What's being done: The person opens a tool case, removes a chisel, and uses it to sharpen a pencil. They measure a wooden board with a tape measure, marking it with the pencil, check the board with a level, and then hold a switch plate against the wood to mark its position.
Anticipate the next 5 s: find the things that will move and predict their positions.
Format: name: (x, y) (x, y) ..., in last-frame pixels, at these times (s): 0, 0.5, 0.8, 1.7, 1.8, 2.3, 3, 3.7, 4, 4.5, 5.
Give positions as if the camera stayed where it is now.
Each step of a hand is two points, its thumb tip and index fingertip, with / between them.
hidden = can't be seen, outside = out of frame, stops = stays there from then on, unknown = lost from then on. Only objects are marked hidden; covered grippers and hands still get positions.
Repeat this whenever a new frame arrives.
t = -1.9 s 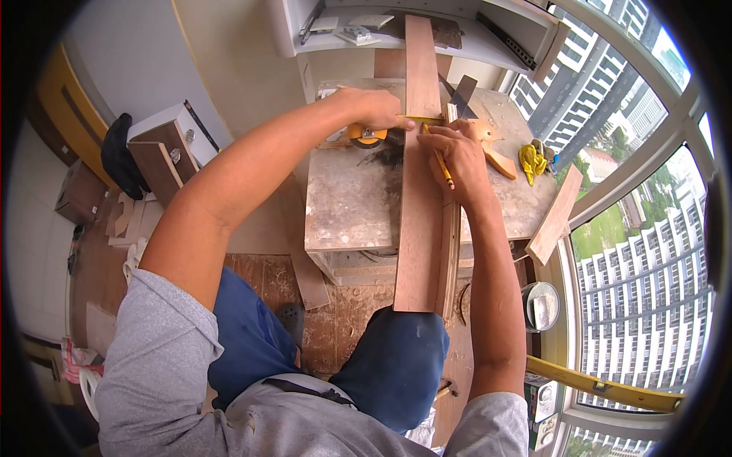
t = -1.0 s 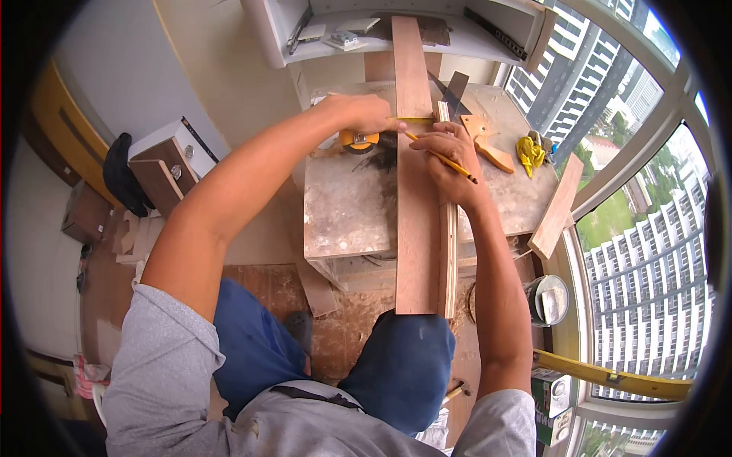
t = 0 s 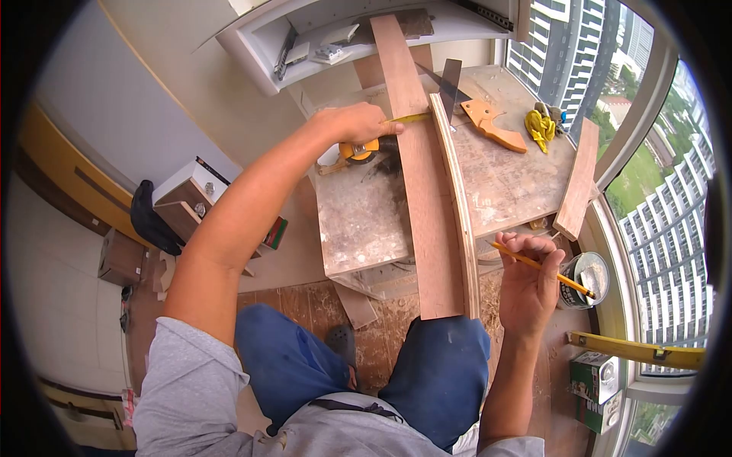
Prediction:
yellow and black tape measure: (360, 151) (336, 158) (345, 329) (368, 324) (367, 325) (368, 326) (368, 321) (351, 151) (358, 146) stops
yellow pencil: (543, 268) (571, 310) (556, 370) (558, 373) (558, 373) (553, 369) (554, 363) (558, 340) (567, 282) (444, 147) (435, 152)
left hand: (403, 126)/(367, 137) (355, 114)/(352, 139) (389, 301)/(357, 308) (414, 308)/(383, 306) (415, 309)/(384, 307) (420, 312)/(386, 310) (417, 307)/(385, 301) (386, 135)/(366, 140) (392, 133)/(369, 136) (391, 135)/(373, 136) (390, 135)/(376, 136)
right hand: (566, 253)/(529, 243) (599, 298)/(566, 277) (588, 357)/(555, 336) (577, 355)/(553, 340) (576, 353)/(551, 339) (570, 348)/(543, 334) (560, 342)/(535, 329) (572, 321)/(544, 308) (588, 258)/(553, 241) (426, 138)/(423, 129) (422, 143)/(417, 129)

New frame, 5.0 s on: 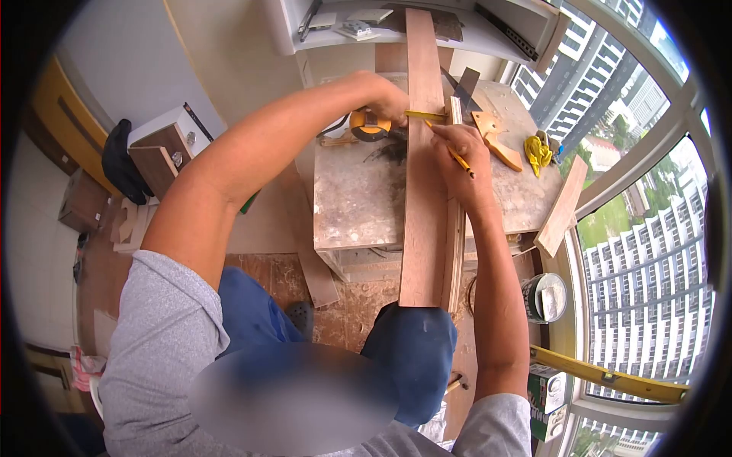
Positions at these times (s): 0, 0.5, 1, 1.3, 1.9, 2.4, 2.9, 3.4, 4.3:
yellow pencil: (451, 150) (444, 152) (438, 154) (438, 156) (439, 154) (440, 155) (441, 154) (445, 161) (554, 214)
left hand: (403, 123)/(387, 120) (401, 122)/(386, 119) (403, 123)/(390, 121) (402, 124)/(390, 123) (403, 123)/(388, 120) (403, 124)/(389, 123) (402, 124)/(387, 122) (402, 124)/(387, 122) (408, 94)/(389, 109)

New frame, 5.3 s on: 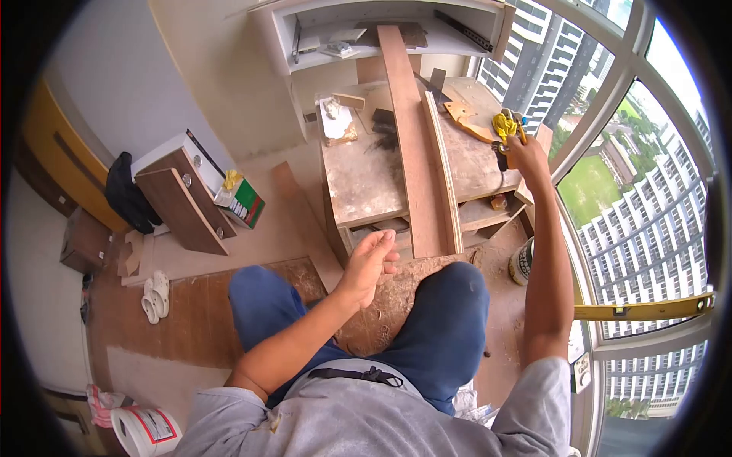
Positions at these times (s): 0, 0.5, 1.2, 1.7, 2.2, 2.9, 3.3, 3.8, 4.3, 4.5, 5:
yellow pencil: (522, 134) (513, 129) (602, 346) hidden hidden (464, 274) (433, 284) (433, 276) (428, 276) (436, 276) (454, 278)
long yellow spirit level: (640, 311) (640, 311) (640, 311) (613, 315) (624, 300) (435, 246) (424, 225) (432, 221) (427, 215) (420, 230) (416, 236)
left hand: (389, 232)/(396, 233) (414, 237)/(416, 239) (420, 235)/(422, 234) (385, 241)/(385, 238) (389, 231)/(385, 210) (398, 150)/(402, 152) (403, 117)/(400, 119) (408, 127)/(405, 129) stops
right hand: (513, 135)/(518, 144) (514, 133)/(516, 139) (598, 329)/(592, 327) (630, 312)/(631, 312) (649, 296)/(650, 286) (450, 278)/(453, 268) (432, 284)/(434, 290) (433, 279)/(438, 281) (428, 275)/(432, 274) (428, 276)/(431, 270) (431, 278)/(423, 264)

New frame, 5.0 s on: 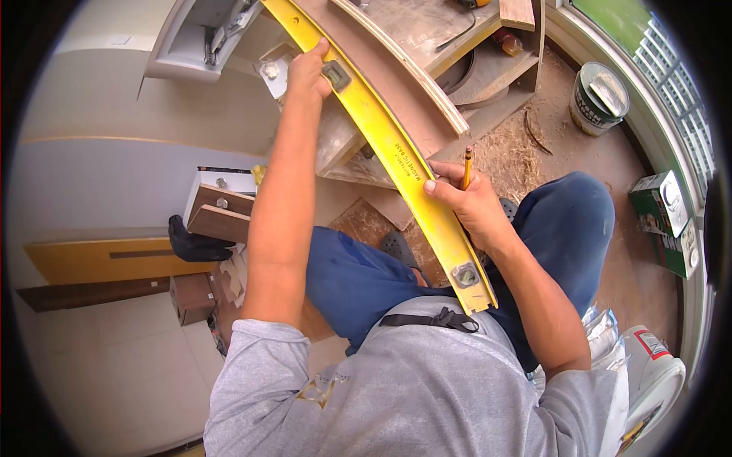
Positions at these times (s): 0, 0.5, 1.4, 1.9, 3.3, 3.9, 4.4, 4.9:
long yellow spirit level: (387, 143) (384, 144) (392, 137) (391, 137) (372, 116) stops

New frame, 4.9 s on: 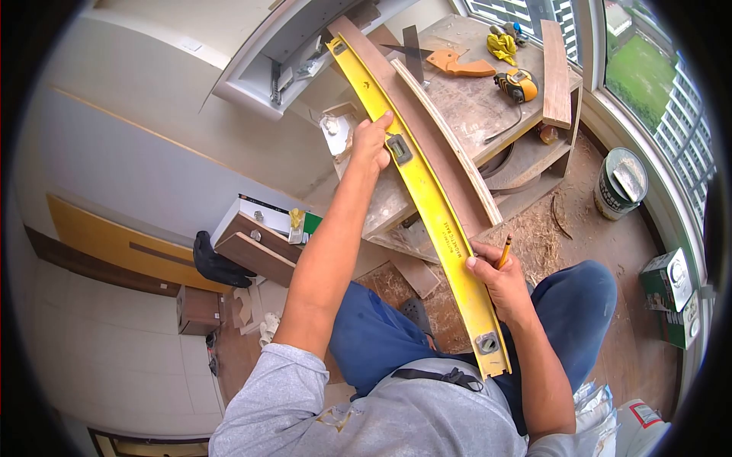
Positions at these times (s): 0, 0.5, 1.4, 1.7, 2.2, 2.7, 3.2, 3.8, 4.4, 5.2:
yellow pencil: (504, 254) (504, 253) (505, 254) (505, 253) (504, 252) (504, 251) (547, 226) (403, 48) (383, 67) (445, 128)
long yellow spirit level: (426, 197) (426, 197) (426, 196) (426, 194) (433, 214) (431, 214) (434, 198) (429, 197) stops
right hand: (469, 260)/(465, 244) (470, 258)/(465, 244) (469, 258)/(464, 244) (469, 259)/(465, 244) (470, 260)/(465, 246) (469, 261)/(465, 245) (545, 194)/(523, 196) (395, 41)/(403, 45) (388, 56)/(395, 56) (451, 127)/(451, 125)

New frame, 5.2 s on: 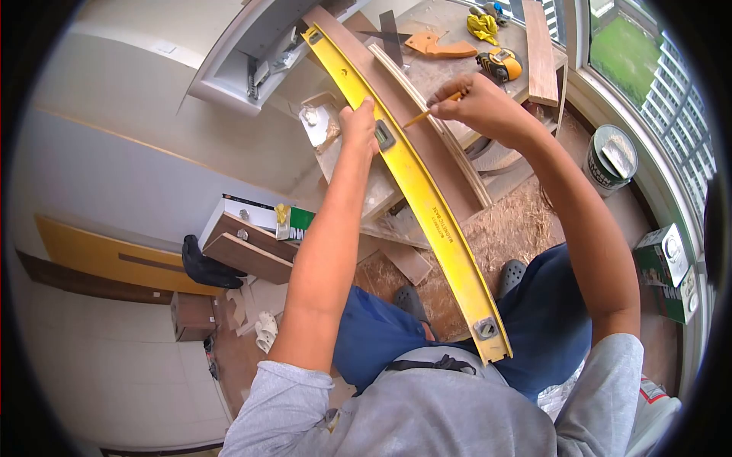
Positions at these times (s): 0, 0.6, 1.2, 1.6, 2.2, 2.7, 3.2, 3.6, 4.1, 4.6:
yellow pencil: (430, 111) (508, 219) (486, 117) (377, 54) (400, 88) (527, 248) hidden hidden hidden hidden
long yellow spirit level: (414, 185) (419, 197) (416, 188) (416, 184) (420, 184) (421, 185) (347, 246) hidden hidden hidden
left hand: (368, 92)/(371, 93) (369, 92)/(372, 95) (370, 93)/(373, 94) (368, 93)/(371, 94) (368, 92)/(369, 95) (368, 93)/(370, 94) (226, 138)/(256, 137) unknown
right hand: (436, 110)/(436, 108) (511, 226)/(510, 220) (492, 113)/(482, 109) (382, 48)/(382, 44) (410, 74)/(416, 75) (542, 232)/(541, 240) (490, 326)/(462, 259) unknown

